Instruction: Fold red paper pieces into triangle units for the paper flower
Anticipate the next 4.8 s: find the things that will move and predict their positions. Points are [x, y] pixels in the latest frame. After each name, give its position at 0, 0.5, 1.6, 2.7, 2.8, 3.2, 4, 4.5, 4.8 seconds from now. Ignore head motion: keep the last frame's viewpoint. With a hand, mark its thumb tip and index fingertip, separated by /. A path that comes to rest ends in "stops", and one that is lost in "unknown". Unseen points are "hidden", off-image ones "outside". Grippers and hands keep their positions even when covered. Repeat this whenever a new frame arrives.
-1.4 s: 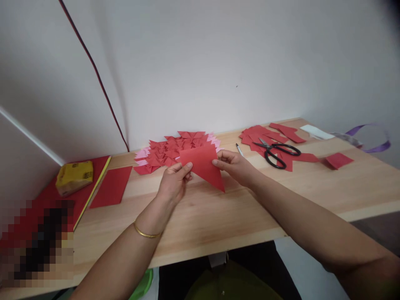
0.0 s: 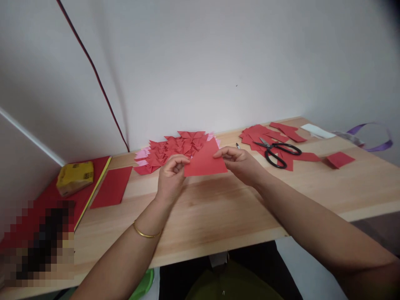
red paper piece: [207, 162] [210, 160] [202, 154] [204, 159] [204, 160] [202, 158] [203, 159] [202, 158] [209, 158]
left hand: [192, 168]/[189, 163] [195, 172]/[195, 166] [194, 165]/[186, 170] [198, 172]/[194, 174] [200, 171]/[196, 174] [199, 171]/[195, 173] [201, 172]/[198, 174] [200, 171]/[196, 173] [203, 172]/[202, 175]
right hand: [217, 162]/[216, 157] [219, 163]/[218, 155] [214, 158]/[218, 161] [212, 164]/[217, 156] [212, 164]/[217, 156] [207, 166]/[209, 171] [208, 167]/[211, 171] [208, 166]/[210, 170] [205, 171]/[209, 177]

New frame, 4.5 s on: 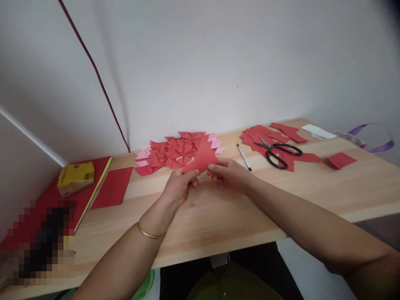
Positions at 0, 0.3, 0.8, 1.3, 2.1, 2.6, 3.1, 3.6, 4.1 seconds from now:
red paper piece: [203, 158] [210, 159] [212, 156] [205, 158] [200, 156] [205, 157] [205, 158] [212, 167] [212, 178]
left hand: [201, 171]/[197, 174] [204, 173]/[202, 175] [201, 169]/[197, 176] [200, 169]/[198, 172] [198, 170]/[193, 173] [199, 169]/[194, 174] [193, 165]/[184, 173] [197, 167]/[191, 160] [203, 172]/[202, 172]
right hand: [209, 166]/[211, 171] [206, 172]/[209, 178] [209, 167]/[211, 172] [210, 167]/[212, 170] [212, 162]/[213, 170] [211, 166]/[213, 170] [213, 171]/[214, 153] [216, 161]/[217, 163] [212, 170]/[211, 170]

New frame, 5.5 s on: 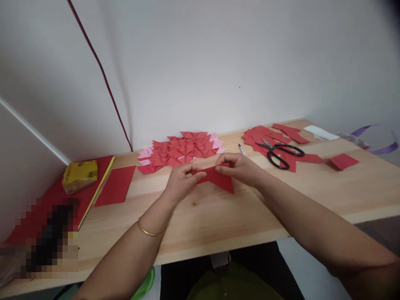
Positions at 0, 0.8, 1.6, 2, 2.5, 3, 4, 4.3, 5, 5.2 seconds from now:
red paper piece: [217, 178] [216, 177] [216, 175] [216, 178] [207, 163] [212, 172] [206, 160] [207, 161] [203, 157] [204, 159]
left hand: [206, 174]/[203, 174] [196, 164]/[190, 178] [198, 166]/[197, 173] [203, 171]/[203, 173] [196, 165]/[196, 166] [204, 173]/[206, 173] [196, 173]/[200, 174] [201, 175]/[205, 176] [197, 165]/[187, 160] [200, 166]/[190, 161]
right hand: [215, 170]/[219, 171] [218, 168]/[223, 169] [219, 167]/[224, 169] [217, 170]/[220, 170] [217, 172]/[224, 175] [216, 168]/[215, 168] [220, 155]/[218, 155] [215, 171]/[212, 157] [216, 161]/[218, 164] [214, 163]/[216, 169]

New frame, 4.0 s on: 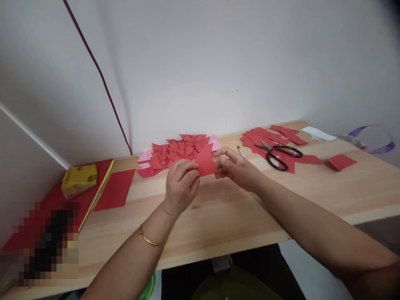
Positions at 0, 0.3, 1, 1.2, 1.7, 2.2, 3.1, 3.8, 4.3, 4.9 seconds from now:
red paper piece: [206, 163] [207, 164] [203, 160] [203, 162] [205, 162] [205, 162] [205, 163] [215, 175] [212, 179] [208, 185]
left hand: [195, 176]/[200, 177] [200, 177]/[205, 178] [196, 167]/[187, 163] [199, 169]/[190, 164] [204, 173]/[200, 172] [204, 174]/[200, 173] [205, 174]/[202, 177] [210, 185]/[207, 182] [204, 185]/[201, 172] [201, 182]/[205, 182]
right hand: [219, 158]/[217, 157] [215, 173]/[211, 160] [216, 164]/[217, 166] [214, 166]/[216, 171] [213, 167]/[219, 170] [213, 169]/[222, 169] [211, 173]/[212, 170] [213, 166]/[217, 167] [218, 168]/[213, 158] [208, 182]/[206, 183]

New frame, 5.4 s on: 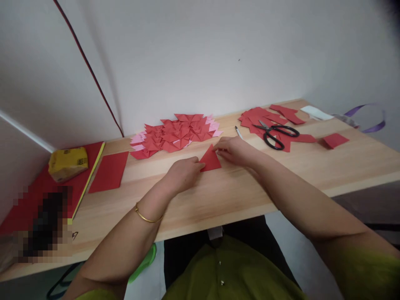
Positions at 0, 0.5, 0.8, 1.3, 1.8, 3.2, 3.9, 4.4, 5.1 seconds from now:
black-handled scissors: [274, 133] [274, 133] [274, 133] [274, 133] [274, 133] [274, 133] [274, 133] [271, 134] [256, 128]
left hand: [200, 171]/[203, 171] [199, 170]/[204, 173] [200, 169]/[205, 171] [198, 170]/[212, 170] [197, 174]/[208, 174] [194, 180]/[199, 179] [199, 168]/[200, 169] [205, 169]/[202, 167] [198, 171]/[204, 166]
right hand: [220, 151]/[212, 151] [208, 155]/[203, 155] [213, 145]/[208, 145] [215, 164]/[209, 161] [222, 164]/[211, 160] [221, 162]/[220, 158] [231, 137]/[230, 136] [269, 137]/[272, 133] [252, 149]/[250, 133]

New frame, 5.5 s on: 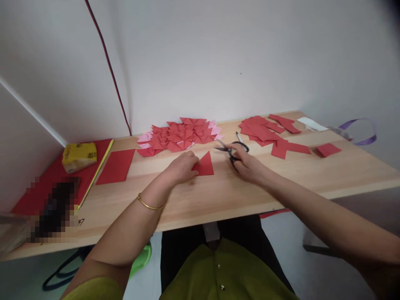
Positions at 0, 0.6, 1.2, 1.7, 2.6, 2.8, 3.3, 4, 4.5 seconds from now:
black-handled scissors: [233, 151] [231, 154] [223, 164] [220, 169] [223, 172] [225, 173] [225, 170] [222, 173] [218, 174]
left hand: [195, 172]/[198, 168] [196, 172]/[199, 166] [192, 166]/[199, 164] [194, 170]/[205, 169] [196, 170]/[206, 169] [199, 173]/[207, 170] [204, 170]/[209, 168] stops
right hand: [236, 161]/[227, 146] [237, 163]/[226, 158] [231, 174]/[219, 170] [225, 180]/[215, 174] [226, 183]/[216, 177] [228, 182]/[218, 176] [228, 181]/[218, 176] [225, 184]/[218, 181] [222, 186]/[215, 183]

